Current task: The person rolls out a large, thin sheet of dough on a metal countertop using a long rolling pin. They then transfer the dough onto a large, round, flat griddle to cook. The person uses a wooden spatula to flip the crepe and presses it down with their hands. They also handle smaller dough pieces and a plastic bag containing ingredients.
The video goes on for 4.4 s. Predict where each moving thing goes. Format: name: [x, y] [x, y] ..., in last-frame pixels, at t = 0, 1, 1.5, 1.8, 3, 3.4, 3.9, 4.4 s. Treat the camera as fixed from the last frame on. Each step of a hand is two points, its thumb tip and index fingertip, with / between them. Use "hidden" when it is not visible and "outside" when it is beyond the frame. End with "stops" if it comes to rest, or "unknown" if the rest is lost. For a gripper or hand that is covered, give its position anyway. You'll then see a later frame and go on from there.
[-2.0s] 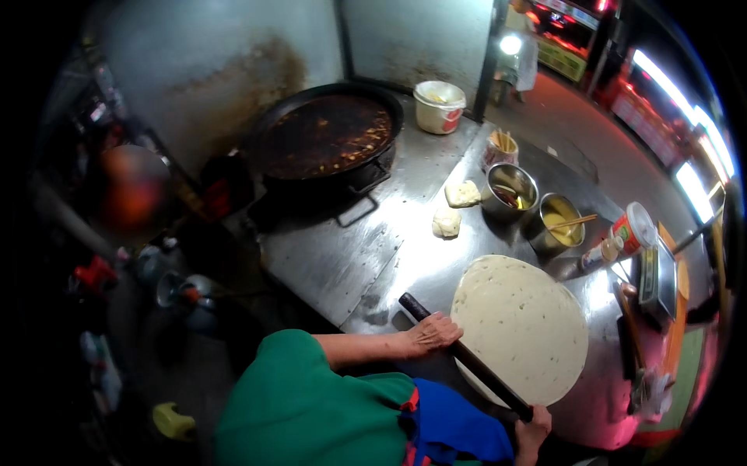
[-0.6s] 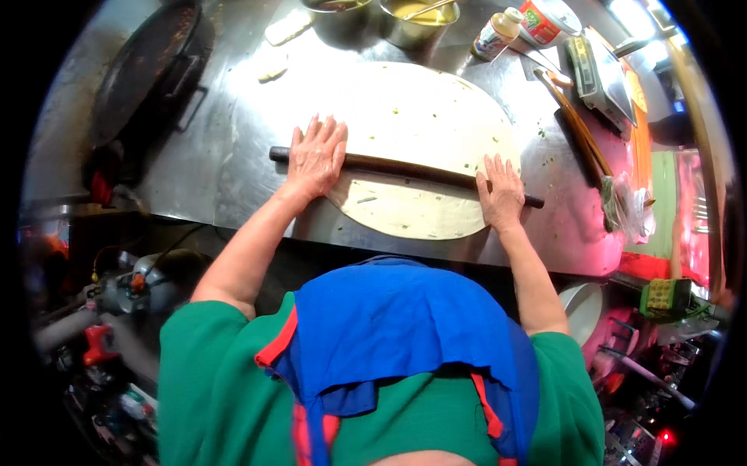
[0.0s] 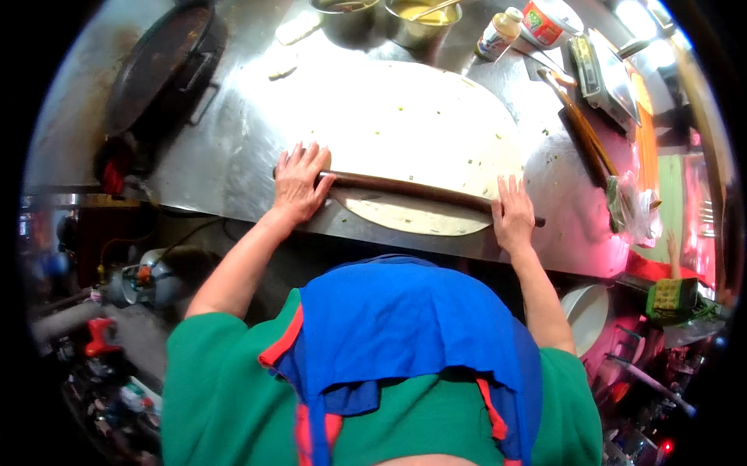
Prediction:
long dark wooden rolling pin: [409, 189] [420, 99] [423, 88] [427, 71] [418, 102] [412, 138] [414, 154] [407, 203]
left hand: [331, 176]/[324, 146] [356, 51]/[348, 39] [363, 58]/[358, 52] [367, 30]/[362, 35] [362, 45]/[358, 33] [347, 120]/[343, 94] [334, 104]/[324, 81] [309, 191]/[304, 162]
right hand: [492, 202]/[503, 180] [495, 78]/[507, 76] [496, 90]/[501, 86] [495, 59]/[501, 68] [491, 84]/[499, 70] [476, 150]/[490, 132] [493, 137]/[508, 122] [483, 217]/[500, 196]

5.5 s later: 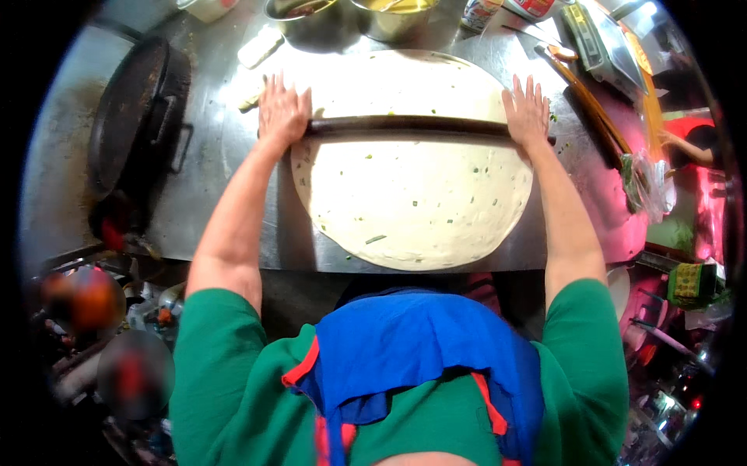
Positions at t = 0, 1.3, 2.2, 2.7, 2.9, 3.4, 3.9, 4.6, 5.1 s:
long dark wooden rolling pin: [409, 123] [412, 221] [405, 264] [440, 168] [435, 168] [381, 175] [449, 183] [485, 181] [510, 187]
left hand: [306, 90]/[294, 70] [303, 201]/[297, 172] [286, 252]/[299, 234] [480, 161]/[483, 127] [468, 162]/[474, 129] [376, 172]/[381, 139] [468, 174]/[480, 146] [516, 173]/[532, 151] [559, 187]/[570, 162]
right hand: [504, 93]/[518, 75] [511, 207]/[524, 180] [518, 279]/[518, 267] [445, 284]/[459, 281] [441, 293]/[456, 289] [391, 290]/[408, 287] [435, 290]/[445, 294] [461, 298]/[459, 300] [488, 304]/[483, 302]

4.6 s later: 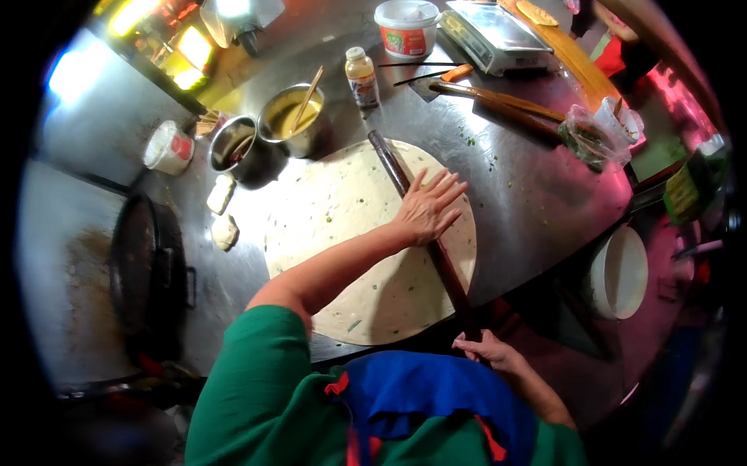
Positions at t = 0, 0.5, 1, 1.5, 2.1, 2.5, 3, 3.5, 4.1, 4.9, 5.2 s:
long dark wooden rolling pin: [431, 235] [458, 228] [471, 221] [377, 247] [342, 273] [331, 272] [295, 293] [343, 261] [346, 225] [363, 274] [375, 292]
left hand: [454, 214]/[460, 186] [503, 200]/[504, 171] [506, 209]/[508, 176] [376, 256]/[371, 237] [334, 260]/[335, 236] [331, 241]/[333, 214] [276, 278]/[279, 255] [290, 263]/[279, 245] [270, 238]/[267, 220] [269, 265]/[249, 250] [290, 302]/[279, 281]
right hand: [456, 343]/[459, 346] [487, 338]/[485, 338] [494, 323]/[498, 319] [436, 347]/[446, 334] [402, 358]/[406, 348] [394, 359]/[394, 352] [348, 367]/[351, 358] [419, 282]/[426, 272] [415, 213]/[403, 197] [434, 211]/[435, 188] [448, 248]/[448, 219]

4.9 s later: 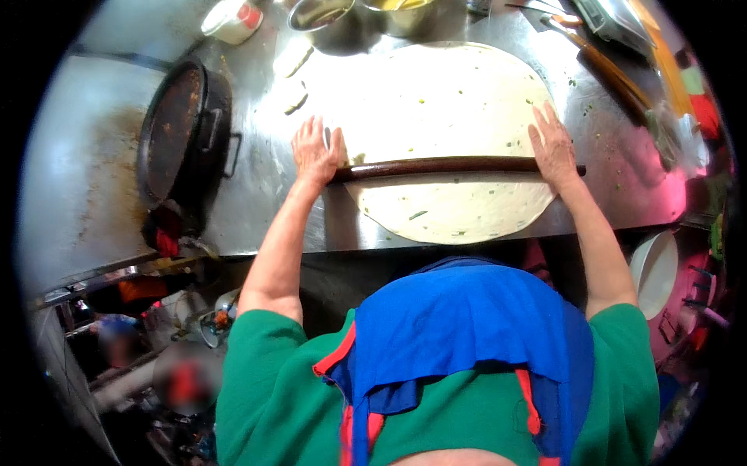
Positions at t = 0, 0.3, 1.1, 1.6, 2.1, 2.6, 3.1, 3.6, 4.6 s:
long dark wooden rolling pin: [444, 164] [449, 187] [451, 120] [458, 138] [462, 180] [472, 199] [459, 222] [456, 162] [494, 124]
left hand: [339, 132]/[319, 113] [350, 177]/[344, 152] [344, 156]/[334, 137] [348, 158]/[340, 136] [364, 209]/[342, 182] [363, 213]/[345, 184] [349, 229]/[349, 208] [430, 133]/[414, 96] [489, 109]/[489, 78]
right hand: [530, 127]/[535, 108] [532, 168]/[537, 142] [538, 116]/[538, 96] [547, 125]/[545, 117] [559, 161]/[561, 151] [549, 176]/[551, 153] [574, 229]/[571, 218] [513, 260]/[523, 253] [545, 235]/[569, 203]

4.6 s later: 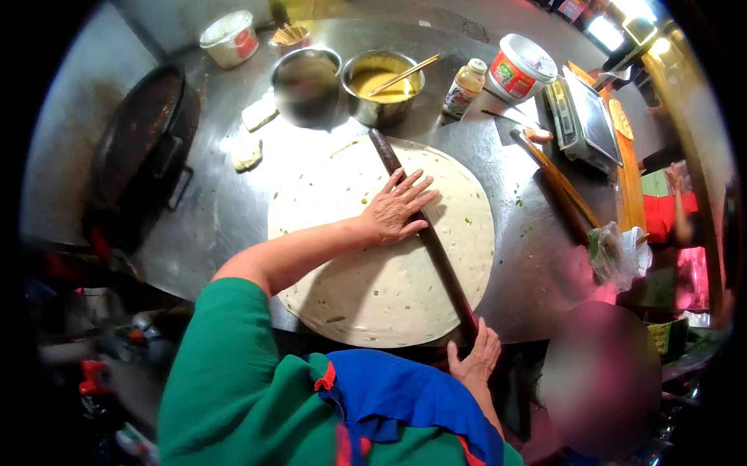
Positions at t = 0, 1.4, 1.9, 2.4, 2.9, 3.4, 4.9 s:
long dark wooden rolling pin: [428, 236] [387, 248] [363, 251] [367, 229] [379, 187] [372, 217] [374, 307]
left hand: [428, 221]/[437, 190] [387, 246]/[389, 207] [374, 223]/[369, 190] [315, 208]/[312, 208] [314, 151]/[305, 138] [298, 212]/[296, 185] [297, 326]/[286, 300]
right hand: [456, 343]/[485, 318] [437, 337]/[458, 326] [416, 335]/[431, 322] [464, 289]/[475, 280] [468, 171]/[478, 154] [469, 225]/[475, 204] [474, 310]/[487, 291]

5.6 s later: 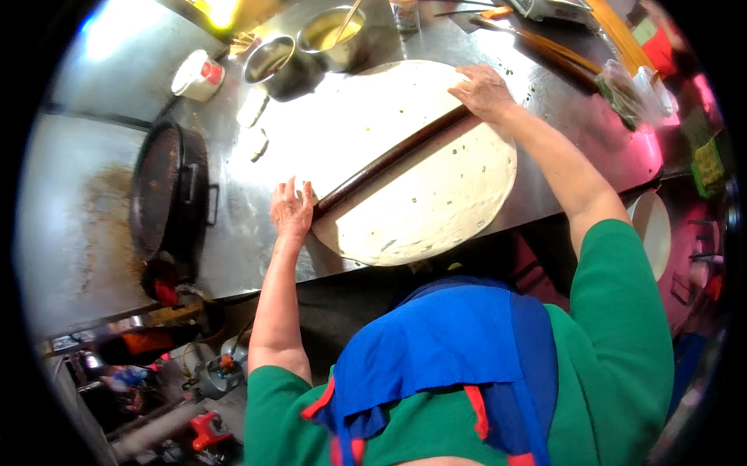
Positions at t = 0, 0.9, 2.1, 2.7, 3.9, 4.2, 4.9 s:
long dark wooden rolling pin: [391, 156] [425, 200] [407, 202] [408, 196] [408, 225] [411, 224] [402, 207]
large round dough sheet with scallions: [403, 161] [403, 161] [403, 161] [401, 162] [393, 150] [399, 149] [397, 142]
left hand: [308, 185]/[294, 177] [355, 248]/[335, 224] [316, 234]/[309, 212] [388, 259]/[396, 245] [410, 225]/[393, 204] [424, 242]/[426, 209] [391, 168]/[376, 141]
right hand: [453, 92]/[454, 76] [500, 171]/[496, 152] [509, 200]/[513, 170] [468, 241]/[458, 231] [448, 211]/[451, 191] [446, 233]/[433, 212] [422, 156]/[420, 127]

